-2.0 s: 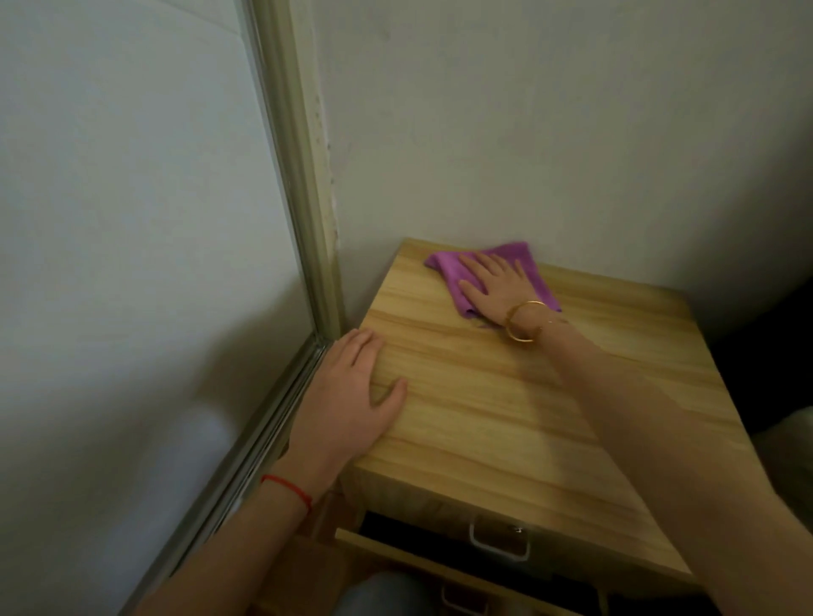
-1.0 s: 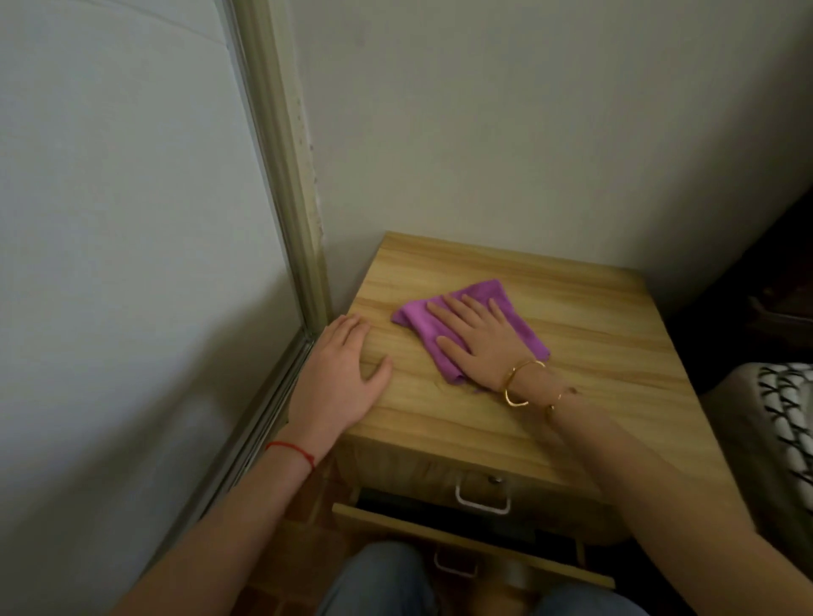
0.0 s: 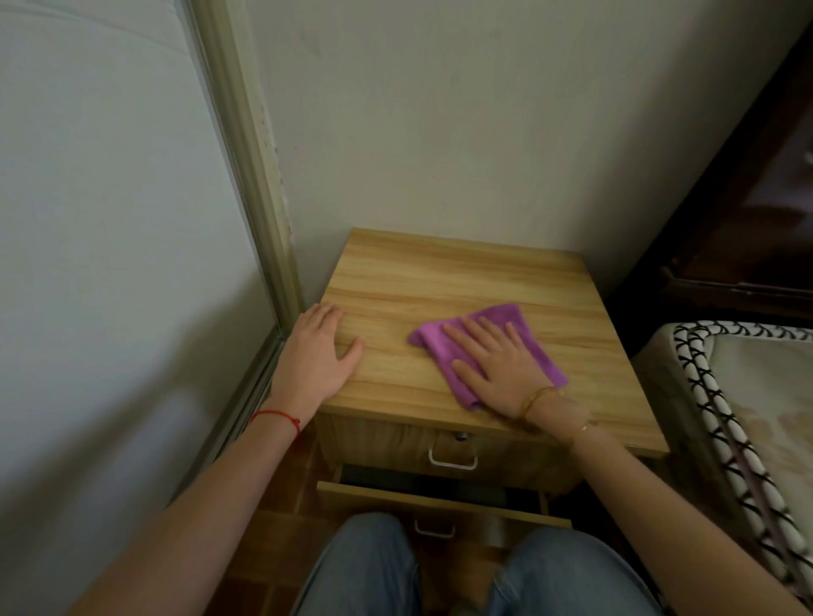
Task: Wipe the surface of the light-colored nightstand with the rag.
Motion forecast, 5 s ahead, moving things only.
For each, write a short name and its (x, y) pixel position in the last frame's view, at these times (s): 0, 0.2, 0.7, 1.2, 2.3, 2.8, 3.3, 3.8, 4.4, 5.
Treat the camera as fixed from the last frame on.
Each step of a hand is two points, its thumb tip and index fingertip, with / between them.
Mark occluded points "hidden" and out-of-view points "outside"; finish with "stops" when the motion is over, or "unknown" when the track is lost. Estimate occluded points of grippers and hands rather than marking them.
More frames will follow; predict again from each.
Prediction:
purple rag: (489, 352) (473, 373) (501, 360) (438, 366) (373, 326) (440, 342) (438, 319) (393, 253) (470, 278) (496, 343)
left hand: (363, 333)/(336, 300) (362, 333)/(337, 299) (363, 334)/(338, 301) (359, 335)/(339, 302) (309, 378)/(297, 346) (337, 361)/(325, 325) (367, 339)/(352, 309) stops
right hand: (455, 359)/(449, 322) (446, 386)/(432, 344) (470, 369)/(459, 330) (408, 384)/(395, 343) (343, 340)/(333, 307) (409, 352)/(399, 316) (408, 327)/(401, 295) (365, 259)/(368, 237) (440, 284)/(443, 261) (463, 348)/(457, 313)

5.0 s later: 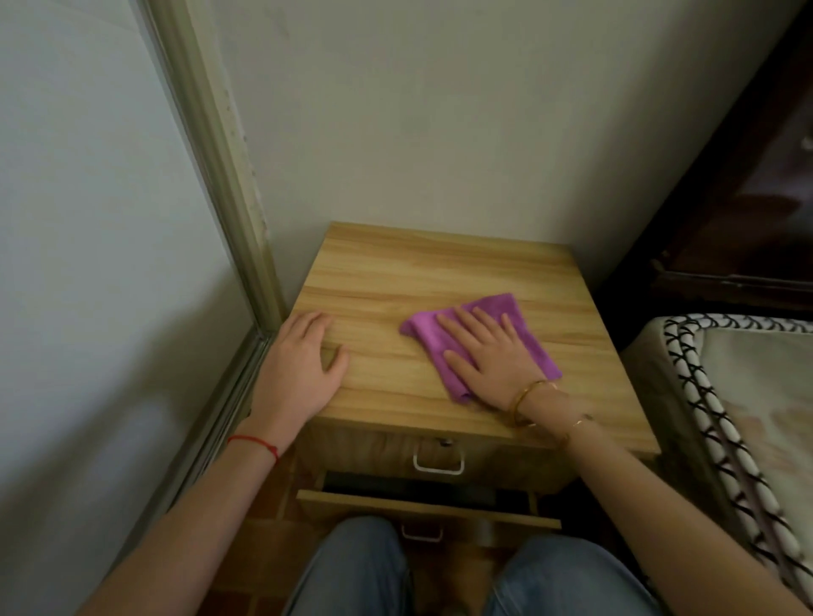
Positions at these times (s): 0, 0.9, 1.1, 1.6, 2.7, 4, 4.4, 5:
purple rag: (481, 343) (569, 317) (493, 309) (527, 260) (520, 266) (437, 321) (453, 266) (403, 243)
left hand: (345, 345)/(326, 314) (427, 327)/(406, 297) (425, 328)/(403, 298) (426, 325)/(403, 299) (426, 325)/(403, 298) (341, 340)/(320, 314) (344, 336)/(322, 308) (345, 335)/(324, 306)
right hand: (447, 348)/(441, 311) (537, 317)/(540, 287) (465, 313)/(463, 282) (497, 258)/(503, 238) (491, 269)/(492, 247) (407, 329)/(399, 295) (423, 271)/(424, 247) (378, 249)/(378, 227)

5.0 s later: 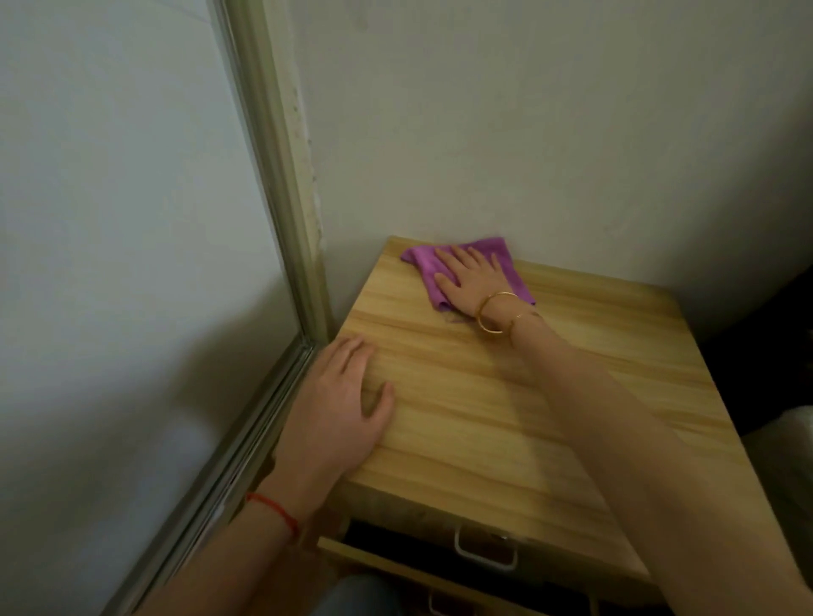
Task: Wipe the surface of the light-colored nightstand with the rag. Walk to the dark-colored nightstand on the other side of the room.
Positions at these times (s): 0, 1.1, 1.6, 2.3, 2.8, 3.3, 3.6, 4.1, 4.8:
purple rag: (467, 271) (613, 434) (642, 507) (596, 419) hidden hidden hidden hidden hidden
left hand: (391, 381)/(372, 341) (390, 388)/(372, 349) (475, 417)/(455, 370) (475, 416)/(469, 377) outside unknown
right hand: (438, 275)/(441, 249) (565, 436)/(557, 381) (586, 503)/(578, 436) (582, 422)/(566, 386) unknown

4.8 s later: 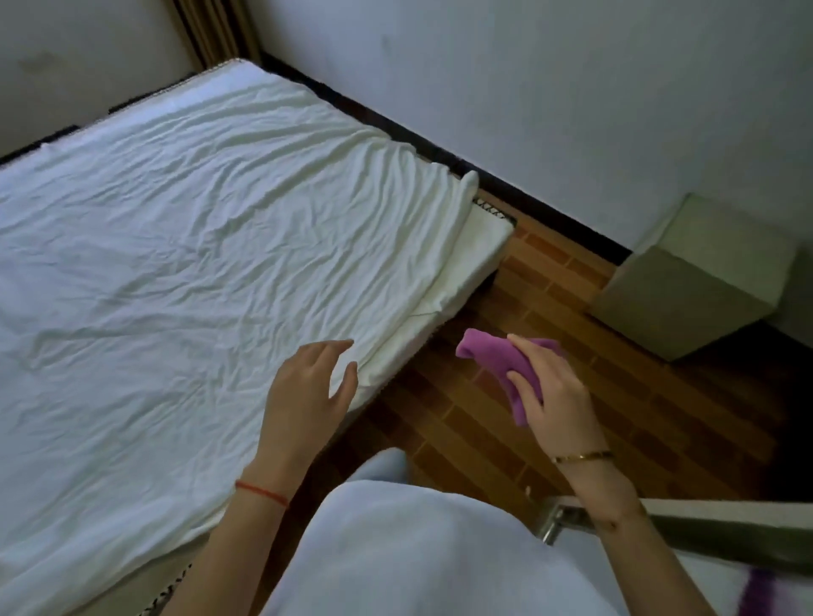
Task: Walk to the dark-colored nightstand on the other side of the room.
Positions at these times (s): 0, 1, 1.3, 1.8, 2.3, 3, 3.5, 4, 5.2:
purple rag: (506, 361) (653, 120) (650, 47) outside outside outside outside outside outside
left hand: (351, 367)/(349, 346) (564, 94)/(564, 87) (573, 44)/(569, 42) (514, 7)/(509, 5) outside outside outside outside outside
right hand: (509, 377)/(511, 340) (655, 124)/(662, 111) (653, 48)/(654, 38) outside outside outside outside outside outside

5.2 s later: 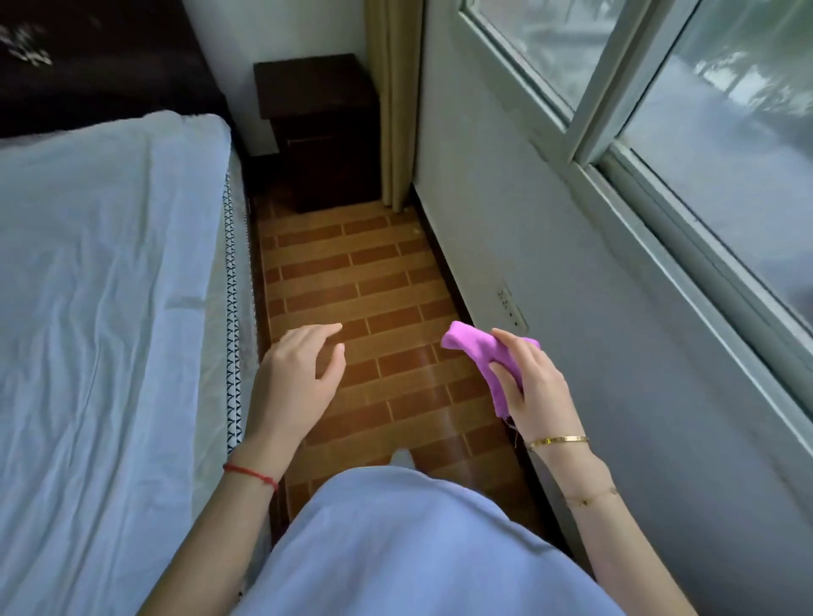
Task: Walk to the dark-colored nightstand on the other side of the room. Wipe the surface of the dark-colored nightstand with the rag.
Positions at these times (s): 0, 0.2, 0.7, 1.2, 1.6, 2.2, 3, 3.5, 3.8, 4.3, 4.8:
purple rag: (489, 353) (460, 266) (393, 123) (333, 41) (301, 4) (291, 38) (285, 81) (281, 81) (271, 66) (266, 65) (283, 78)
left hand: (335, 350)/(337, 331) (327, 264)/(328, 249) (294, 121)/(293, 116) (258, 46)/(256, 44) (232, 1)/outside (252, 47)/(250, 44) (267, 95)/(261, 90) stops
right hand: (496, 365)/(496, 335) (468, 272)/(467, 249) (399, 126)/(396, 111) (337, 41)/(335, 34) (304, 4)/outside (291, 38)/(289, 32) (278, 86)/(271, 80) (275, 85)/(267, 77) (263, 70)/(259, 64) (258, 69)/(253, 62) (277, 85)/(269, 76)

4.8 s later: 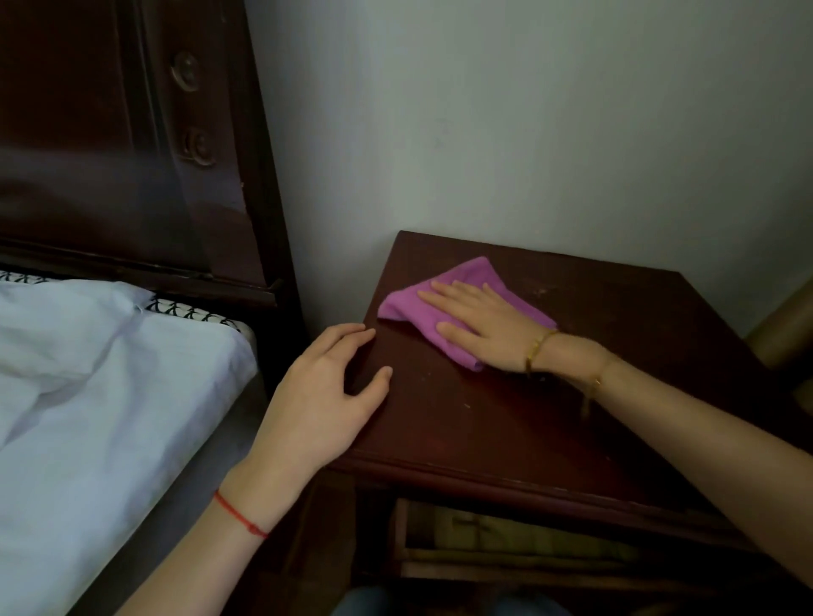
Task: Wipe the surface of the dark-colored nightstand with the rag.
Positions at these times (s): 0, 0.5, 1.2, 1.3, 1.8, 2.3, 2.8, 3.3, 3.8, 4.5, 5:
purple rag: (466, 310) (456, 373) (493, 349) (492, 351) (516, 338) (493, 287) (481, 255) (502, 268) (537, 298) (576, 429) (572, 397)
left hand: (390, 369)/(378, 329) (369, 398)/(360, 354) (369, 400)/(356, 357) (371, 399)/(363, 354) (417, 367)/(403, 331) (431, 368)/(409, 328) stops
right hand: (438, 325)/(423, 289) (429, 395)/(404, 346) (461, 366)/(444, 323) (457, 366)/(444, 322) (481, 350)/(473, 311) (462, 295)/(460, 268) (455, 259)/(457, 239) (474, 274)/(472, 251) (505, 306)/(501, 277) (550, 454)/(513, 381) (537, 409)/(519, 357)

